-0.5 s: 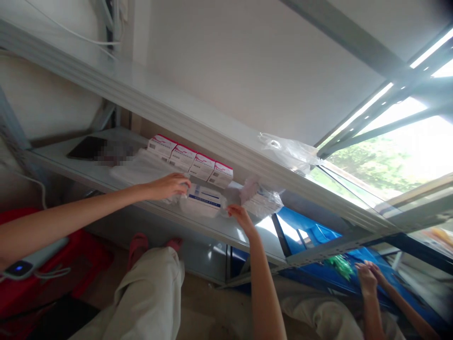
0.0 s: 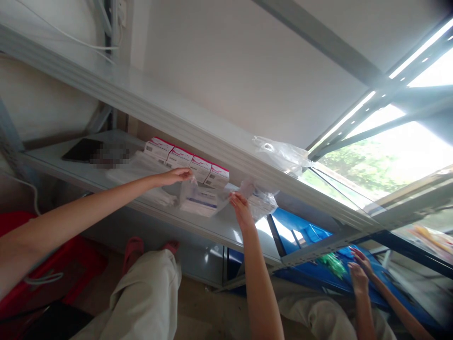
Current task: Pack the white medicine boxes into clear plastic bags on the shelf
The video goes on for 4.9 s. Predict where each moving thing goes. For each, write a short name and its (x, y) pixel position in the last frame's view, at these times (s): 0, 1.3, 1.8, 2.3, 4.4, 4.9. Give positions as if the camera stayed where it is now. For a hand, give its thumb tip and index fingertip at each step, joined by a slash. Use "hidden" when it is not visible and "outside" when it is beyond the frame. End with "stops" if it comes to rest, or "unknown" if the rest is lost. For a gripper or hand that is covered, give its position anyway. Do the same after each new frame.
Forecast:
clear bag of white and blue medicine boxes: (202, 199) (196, 203) (194, 203) (197, 208) (199, 201) (201, 201)
left hand: (192, 178)/(192, 180) (212, 194)/(215, 193) (203, 185)/(207, 187) (210, 202)/(215, 191) (186, 194)/(190, 195) (190, 216)/(190, 188)
right hand: (232, 197)/(232, 195) (210, 188)/(206, 187) (215, 188)/(207, 185) (212, 188)/(207, 193) (217, 205)/(218, 211) (211, 216)/(215, 206)

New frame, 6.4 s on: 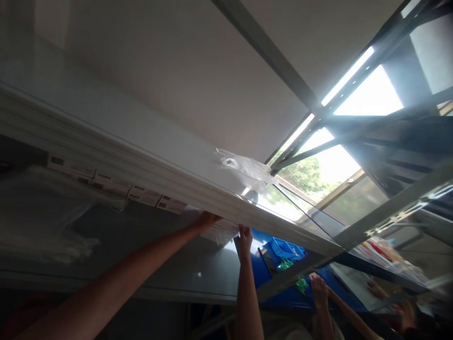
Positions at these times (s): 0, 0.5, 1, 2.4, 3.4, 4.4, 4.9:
clear bag of white and blue medicine boxes: (224, 230) (220, 229) (222, 219) stops
left hand: (224, 214)/(226, 206) (218, 222)/(218, 208) outside (11, 242)/(25, 221) (59, 234)/(63, 220) (52, 237)/(65, 225) (49, 225)/(57, 227)

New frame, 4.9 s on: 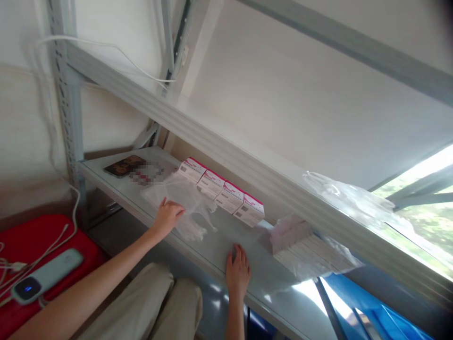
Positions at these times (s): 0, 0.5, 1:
clear plastic bag with handles: (185, 204) (231, 235) (249, 262)
left hand: (184, 210)/(185, 212) (224, 226)/(225, 230) (248, 246)/(250, 249)
right hand: (233, 254)/(233, 244) (225, 268)/(217, 247) (244, 280)/(238, 262)

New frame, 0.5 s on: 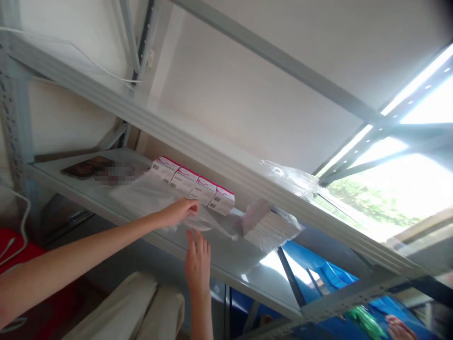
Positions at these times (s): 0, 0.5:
clear plastic bag with handles: (202, 219) (217, 239)
left hand: (195, 212)/(196, 215) (215, 225)/(217, 228)
right hand: (197, 248)/(190, 232) (214, 256)/(210, 243)

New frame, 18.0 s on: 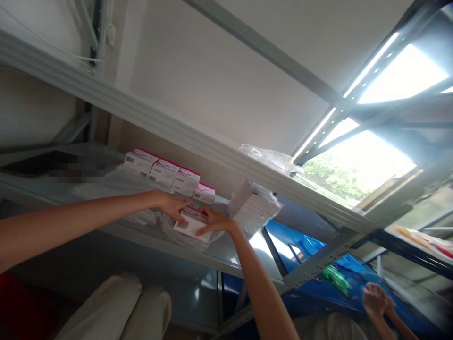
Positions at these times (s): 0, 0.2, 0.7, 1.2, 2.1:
clear plastic bag with handles: (190, 236) (190, 236) (190, 236) (192, 224) (194, 213)
left hand: (184, 227)/(193, 208) (181, 225)/(191, 208) (180, 225)/(193, 206) (165, 203)/(168, 205) (198, 184)/(197, 189)

